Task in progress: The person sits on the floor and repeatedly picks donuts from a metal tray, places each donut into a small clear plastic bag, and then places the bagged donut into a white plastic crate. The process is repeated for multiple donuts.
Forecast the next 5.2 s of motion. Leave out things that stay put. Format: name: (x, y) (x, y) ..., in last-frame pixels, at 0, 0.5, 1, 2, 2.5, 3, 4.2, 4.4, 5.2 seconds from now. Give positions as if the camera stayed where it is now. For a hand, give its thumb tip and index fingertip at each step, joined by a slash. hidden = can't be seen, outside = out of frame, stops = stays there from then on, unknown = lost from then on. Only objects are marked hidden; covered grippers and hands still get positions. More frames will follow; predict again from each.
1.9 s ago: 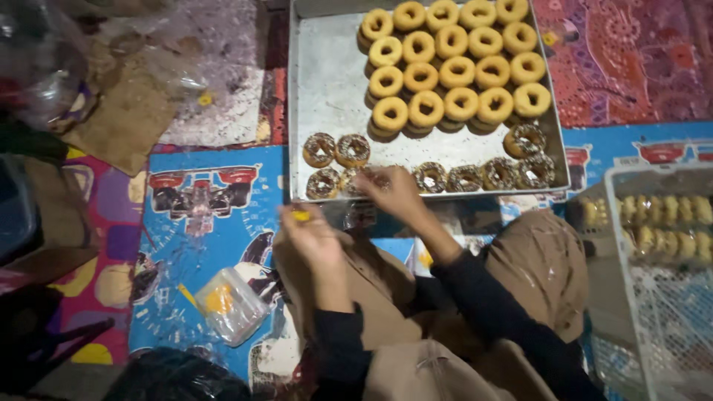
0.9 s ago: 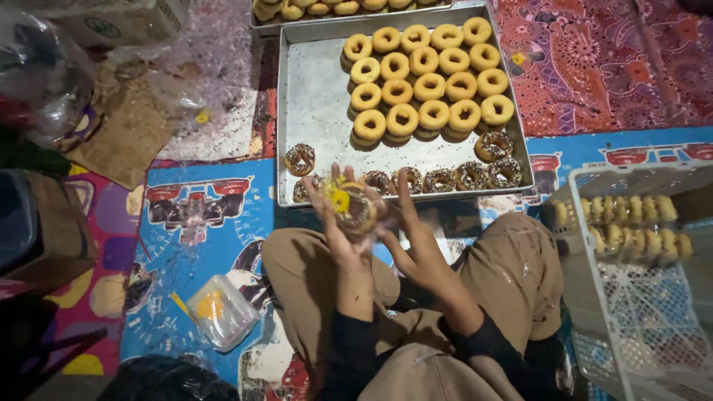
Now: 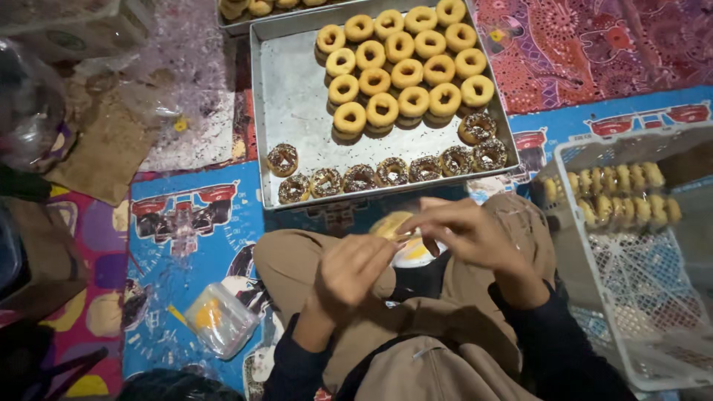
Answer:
chocolate sprinkle donut: (391, 227) (373, 265) (329, 250) (408, 241) (366, 226) stops
chocolate sprinkle donut: (282, 159) (282, 159) (282, 159) (282, 159) (282, 159) (278, 159) (389, 224) (358, 222) (359, 239)
small clear bag with yellow logo: (391, 229) (373, 265) (329, 250) (406, 239) (366, 226) stops
small clear bag with yellow logo: hidden hidden hidden hidden (435, 196) (227, 231) (388, 223) (359, 223) (365, 249)
left hand: (391, 258)/(387, 245) (354, 272)/(351, 251) (304, 249)/(304, 252) (395, 226)/(384, 220) (404, 244)/(391, 222) (197, 235)/(211, 224) (382, 243)/(374, 233) (380, 247)/(373, 238) (364, 255)/(359, 250)
right hand: (418, 238)/(401, 224) (424, 238)/(419, 219) (346, 242)/(348, 248) (412, 231)/(410, 229) (401, 235)/(414, 197) (292, 167)/(263, 127) (407, 223)/(393, 200) (393, 255)/(391, 243) (371, 257)/(362, 245)

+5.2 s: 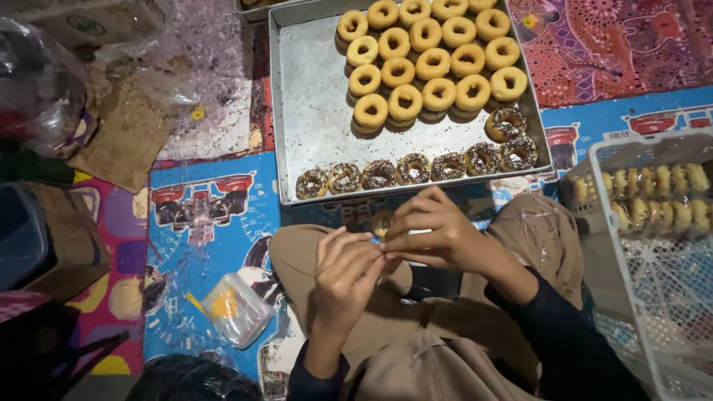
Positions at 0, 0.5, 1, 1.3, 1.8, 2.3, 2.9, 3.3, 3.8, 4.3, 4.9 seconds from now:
chocolate sprinkle donut: (378, 240) (378, 248) (346, 240) (365, 253) (438, 258) hidden hidden hidden hidden hidden hidden
chocolate sprinkle donut: (506, 125) (506, 125) (506, 125) (506, 125) (506, 125) (506, 125) (442, 178) (365, 166) (451, 241) (405, 236) (354, 269)
small clear bag with yellow logo: (384, 252) (378, 248) (347, 240) (365, 255) (438, 258) hidden hidden hidden hidden hidden hidden
small clear bag with yellow logo: hidden hidden hidden hidden hidden (410, 181) (369, 161) (357, 161) (448, 238) (404, 237) (354, 270)
left hand: (383, 257)/(378, 252) (368, 260)/(366, 255) (329, 243)/(326, 248) (350, 247)/(344, 250) (441, 237)/(444, 241) (381, 157)/(395, 165) (343, 150)/(353, 134) (370, 172)/(366, 131) (424, 227)/(422, 225) (388, 248)/(386, 238) (338, 267)/(333, 274)
right hand: (390, 261)/(382, 248) (448, 228)/(442, 215) (371, 244)/(369, 250) (410, 250)/(415, 246) (448, 257)/(441, 248) (449, 204)/(453, 186) (453, 191)/(495, 135) (415, 196)/(451, 134) (456, 227)/(443, 189) (450, 246)/(442, 232) (372, 266)/(374, 274)

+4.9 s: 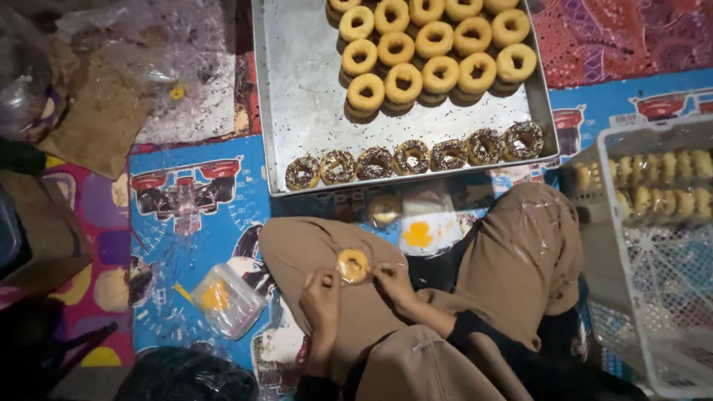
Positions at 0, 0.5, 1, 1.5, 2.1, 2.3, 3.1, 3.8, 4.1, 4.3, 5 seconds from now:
chocolate sprinkle donut: hidden hidden (523, 335) (663, 276) (634, 255) (634, 255) hidden hidden hidden hidden hidden
chocolate sprinkle donut: (352, 265) (398, 220) (507, 305) hidden hidden hidden hidden hidden hidden hidden hidden
chocolate sprinkle donut: (336, 167) (336, 167) (336, 167) (336, 167) (336, 167) (336, 167) (336, 167) (357, 213) (330, 199) (389, 232) (395, 248)
small clear bag with yellow logo: hidden hidden (523, 335) (663, 276) (634, 255) (634, 255) hidden hidden hidden hidden hidden
small clear bag with yellow logo: (352, 265) (400, 219) (520, 306) hidden hidden hidden hidden hidden hidden hidden hidden
small clear bag with yellow logo: hidden hidden hidden hidden hidden hidden (307, 226) (319, 210) (321, 204) (390, 241) (400, 256)
left hand: (336, 263)/(330, 270) (394, 201)/(376, 197) (523, 356)/(518, 275) (508, 290)/(493, 235) (392, 250)/(388, 241) (399, 253)/(394, 243) (275, 218)/(286, 215) (291, 204)/(299, 180) (327, 203)/(327, 174) (341, 216)/(350, 202) (378, 268)/(374, 259)
right hand: (370, 261)/(371, 269) (398, 210)/(413, 207) (501, 338)/(521, 287) (647, 270)/(696, 266) (446, 231)/(447, 220) (423, 223)/(427, 214) (351, 215)/(344, 202) (367, 229)/(410, 157) (358, 231)/(387, 173) (376, 240)/(358, 201) (456, 212)/(451, 199)

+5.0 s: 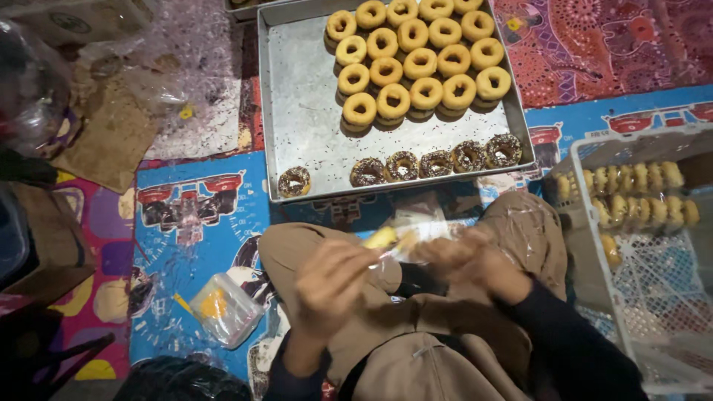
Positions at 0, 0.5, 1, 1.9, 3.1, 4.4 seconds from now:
chocolate sprinkle donut: (381, 238) (331, 217) (366, 208) (368, 215) stops
chocolate sprinkle donut: (294, 182) (294, 182) (294, 182) (295, 179) (398, 230) (396, 251)
small clear bag with yellow logo: (381, 238) (332, 215) (367, 206) (368, 215) stops
small clear bag with yellow logo: hidden hidden hidden (223, 226) (399, 231) (398, 254)
left hand: (366, 258)/(362, 248) (316, 224)/(314, 228) (373, 219)/(363, 221) (193, 231)/(205, 220) (393, 249)/(387, 239) (393, 271)/(389, 267)
right hand: (443, 208)/(438, 195) (348, 216)/(350, 225) (416, 226)/(421, 219) (308, 182)/(276, 151) (413, 238)/(394, 217) (411, 274)/(404, 261)

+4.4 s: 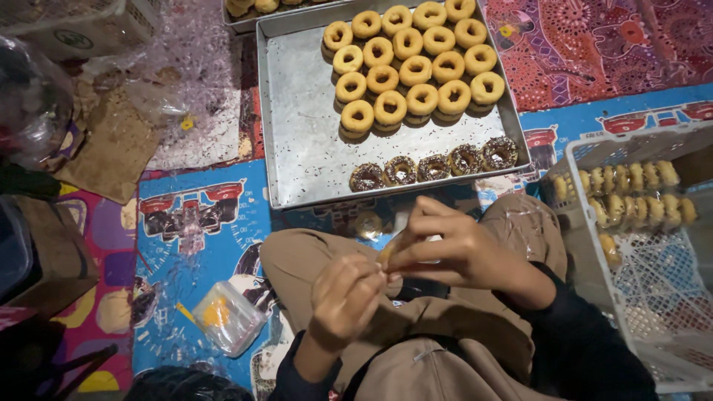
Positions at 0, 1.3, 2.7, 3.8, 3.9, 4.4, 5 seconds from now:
chocolate sprinkle donut: (390, 255) (350, 219) hidden hidden hidden hidden hidden
chocolate sprinkle donut: (368, 177) (368, 177) (368, 177) (366, 170) (366, 170) (378, 213) (366, 212)
small clear bag with yellow logo: (390, 257) (349, 217) hidden hidden hidden hidden hidden
small clear bag with yellow logo: hidden hidden (341, 226) (281, 266) (284, 264) (321, 211) (364, 212)
left hand: (386, 274)/(381, 269) (367, 225)/(358, 221) (323, 208)/(331, 207) (254, 258)/(260, 255) (257, 256)/(262, 252) (291, 212)/(307, 199) (351, 217)/(338, 197)
right hand: (403, 276)/(396, 264) (404, 231)/(413, 223) (387, 238)/(375, 217) (388, 173)/(354, 150) (386, 177)/(349, 151) (388, 235)/(431, 148) (377, 227)/(383, 181)

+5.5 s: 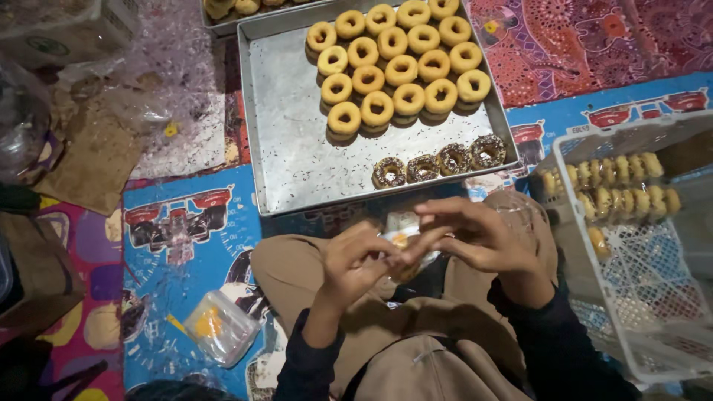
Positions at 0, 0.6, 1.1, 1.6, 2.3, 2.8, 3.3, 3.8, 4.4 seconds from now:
chocolate sprinkle donut: hidden hidden hidden hidden hidden hidden (489, 317) (653, 265) hidden
chocolate sprinkle donut: hidden hidden hidden hidden hidden hidden (497, 303) (670, 262) hidden
chocolate sprinkle donut: (405, 258) (395, 243) (354, 249) (354, 241) (332, 270) (377, 231) (500, 287) (685, 259) (688, 219)
small clear bag with yellow logo: hidden hidden hidden hidden hidden hidden (489, 317) (653, 265) hidden
small clear bag with yellow logo: hidden hidden hidden hidden hidden hidden (497, 303) (670, 262) hidden
small clear bag with yellow logo: (403, 254) (394, 245) (360, 252) (356, 245) (332, 270) (377, 231) (499, 288) (684, 259) (688, 219)
left hand: (407, 264)/(396, 253) (397, 265)/(386, 259) (359, 276)/(359, 269) (353, 270)/(351, 260) (319, 274)/(300, 268) (379, 213)/(371, 215) (503, 336)/(488, 261) (487, 272)/(471, 230) (381, 261)/(381, 250)
right hand: (430, 250)/(413, 216) (414, 280)/(402, 265) (440, 231)/(437, 221) (406, 277)/(389, 264) (347, 271)/(347, 278) (374, 225)/(386, 223) (487, 322)/(503, 274) (644, 268)/(690, 255) (698, 219)/(704, 225)

